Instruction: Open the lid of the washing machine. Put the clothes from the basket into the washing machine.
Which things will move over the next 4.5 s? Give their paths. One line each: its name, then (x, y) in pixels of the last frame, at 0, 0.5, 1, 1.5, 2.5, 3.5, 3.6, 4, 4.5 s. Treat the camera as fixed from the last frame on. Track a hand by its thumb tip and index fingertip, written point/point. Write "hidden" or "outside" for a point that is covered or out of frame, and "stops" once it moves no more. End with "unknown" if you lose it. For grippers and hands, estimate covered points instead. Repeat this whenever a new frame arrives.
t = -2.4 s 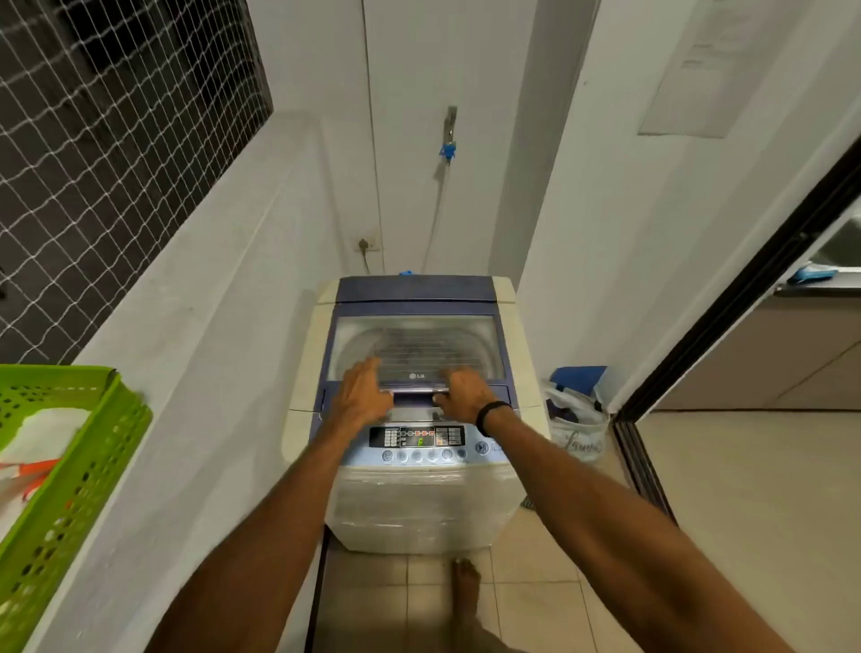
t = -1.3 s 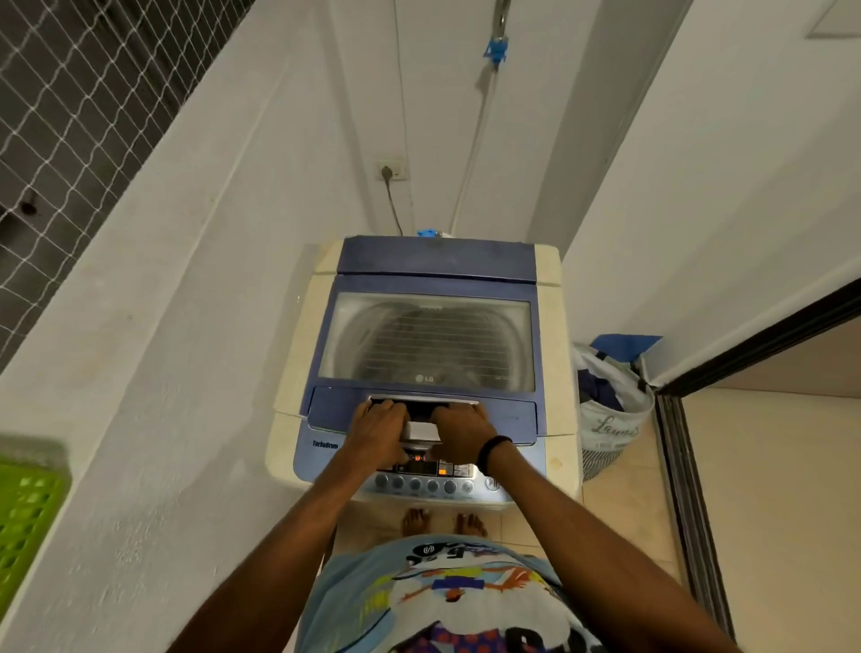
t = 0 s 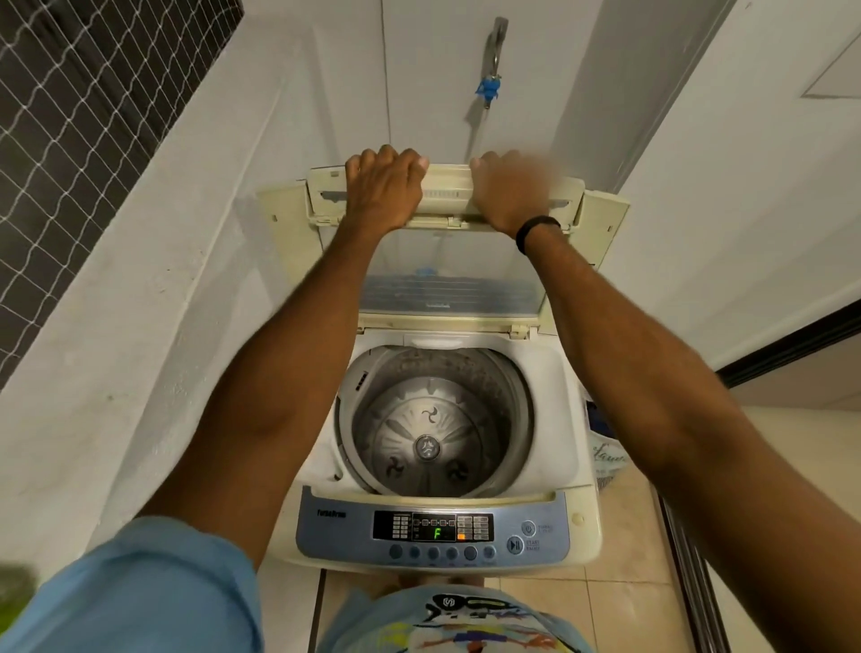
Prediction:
dark blue clothes: (598, 419) (598, 419) (598, 419) (598, 419) (598, 419) (584, 403) (578, 407) (580, 402) (565, 394)
left hand: (413, 164)/(408, 170) (423, 184)/(406, 169) (428, 201)/(407, 175) (426, 207)/(402, 174) (653, 454)/(650, 450) (590, 406)/(574, 397) (587, 413)/(563, 395) (584, 398)/(569, 395) (569, 387)/(551, 382)
right hand: (482, 160)/(489, 175) (483, 171)/(494, 172) (484, 201)/(504, 188) (485, 211)/(503, 194) (683, 448)/(673, 450) (599, 417)/(604, 415) (587, 417)/(600, 407) (591, 401)/(585, 400) (588, 450)/(589, 431)

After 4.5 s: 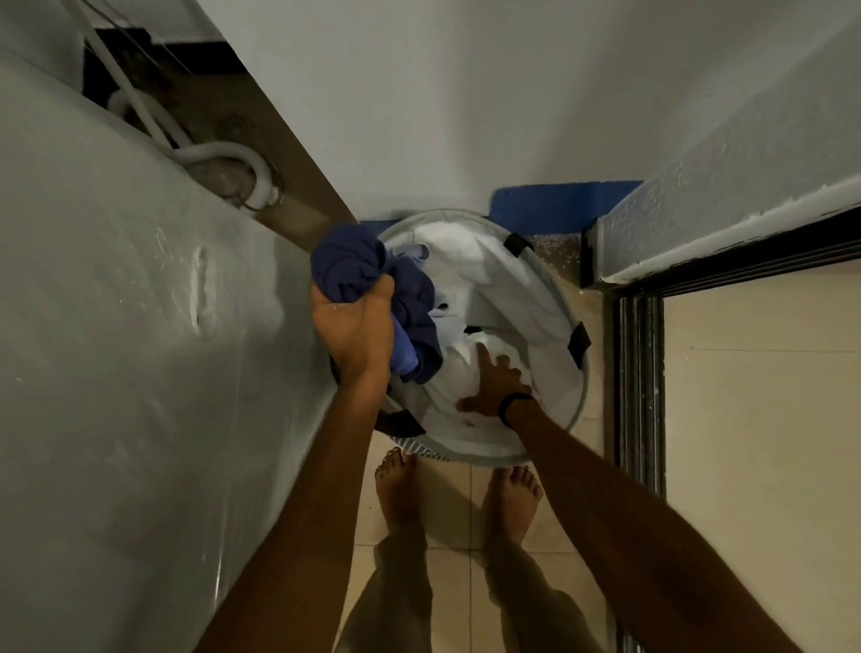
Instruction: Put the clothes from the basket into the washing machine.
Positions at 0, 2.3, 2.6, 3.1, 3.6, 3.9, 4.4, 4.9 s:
white garment: (471, 370) outside outside outside stops
black garment: hidden hidden hidden hidden (419, 346) (419, 346) (409, 376) (396, 368)

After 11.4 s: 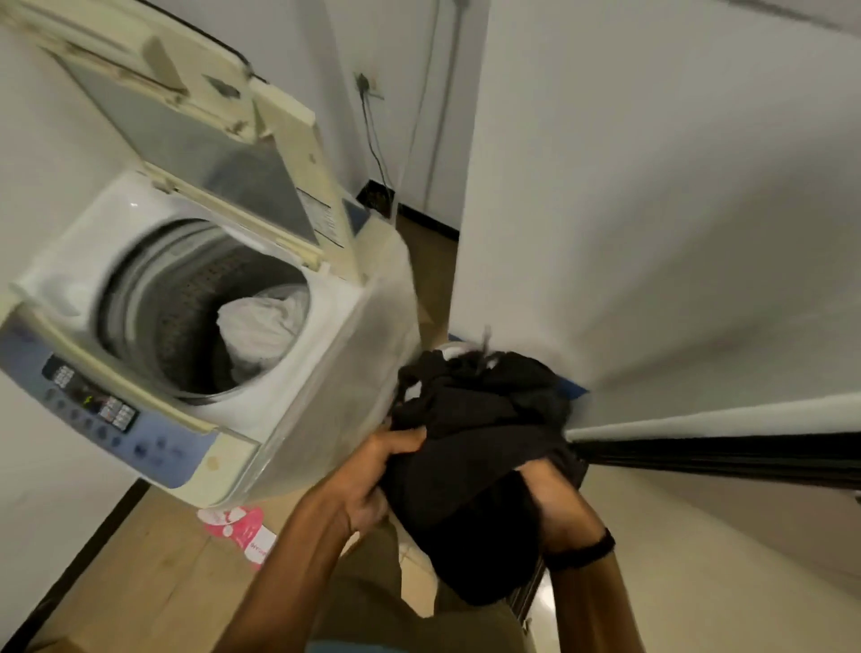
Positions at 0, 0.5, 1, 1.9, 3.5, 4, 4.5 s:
black garment: (478, 458) (248, 310) (210, 273) (227, 362) stops
light blue garment: hidden hidden hidden hidden (475, 454) (503, 489) (442, 429)
left hand: (431, 439)/(440, 422) (62, 282)/(93, 263) (87, 244)/(108, 235) (291, 330)/(295, 317) (457, 411)/(461, 416) (514, 507)/(500, 444) (420, 494)/(417, 422)

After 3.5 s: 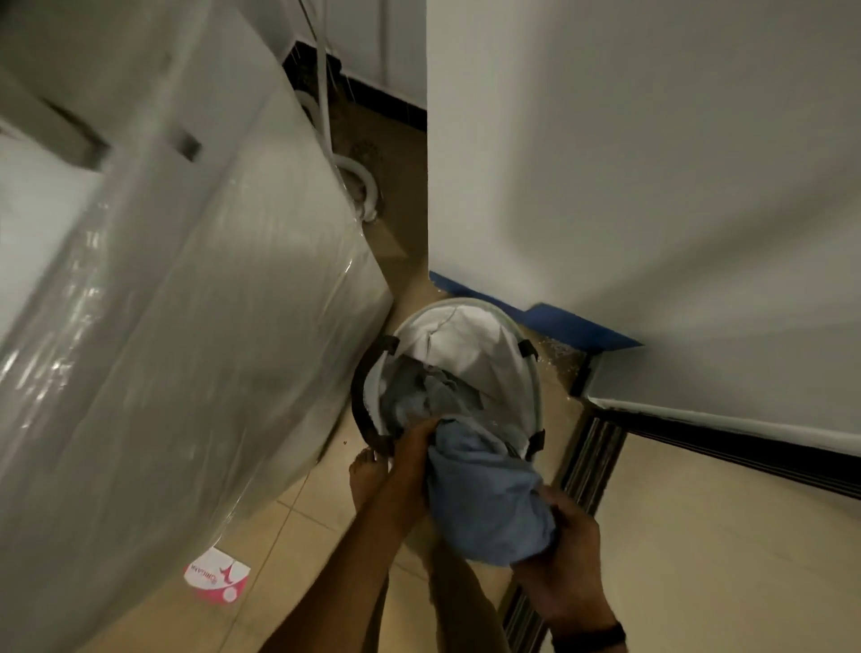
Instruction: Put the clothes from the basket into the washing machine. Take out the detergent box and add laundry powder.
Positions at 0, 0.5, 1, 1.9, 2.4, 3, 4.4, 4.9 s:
light blue garment: (478, 478) (550, 646) outside outside outside stops
left hand: (444, 419)/(450, 426) outside unknown

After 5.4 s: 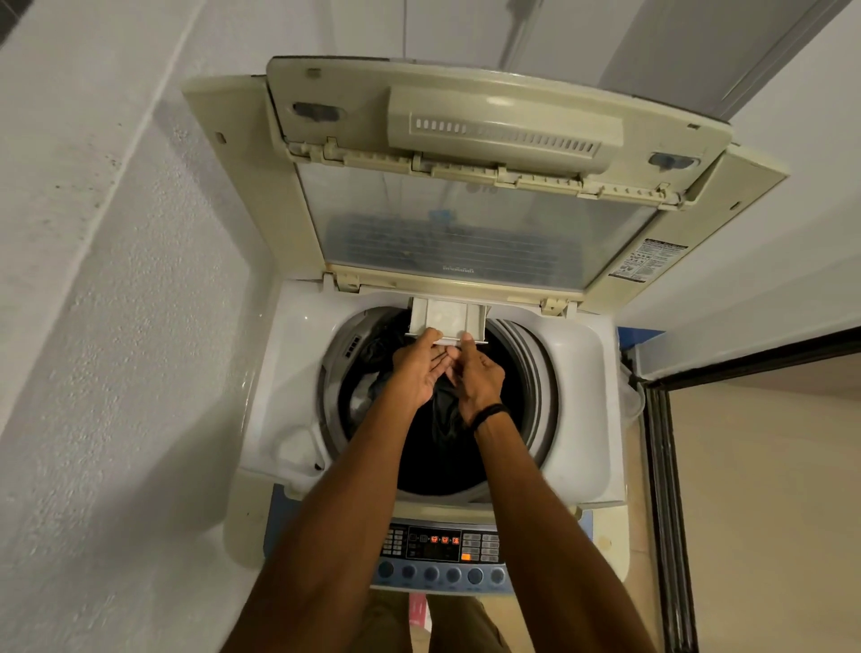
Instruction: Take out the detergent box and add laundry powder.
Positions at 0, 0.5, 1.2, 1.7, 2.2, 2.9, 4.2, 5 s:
left hand: (442, 334)/(445, 340) (384, 393)/(393, 402) unknown
right hand: (463, 337)/(451, 350) (413, 380)/(404, 385) unknown

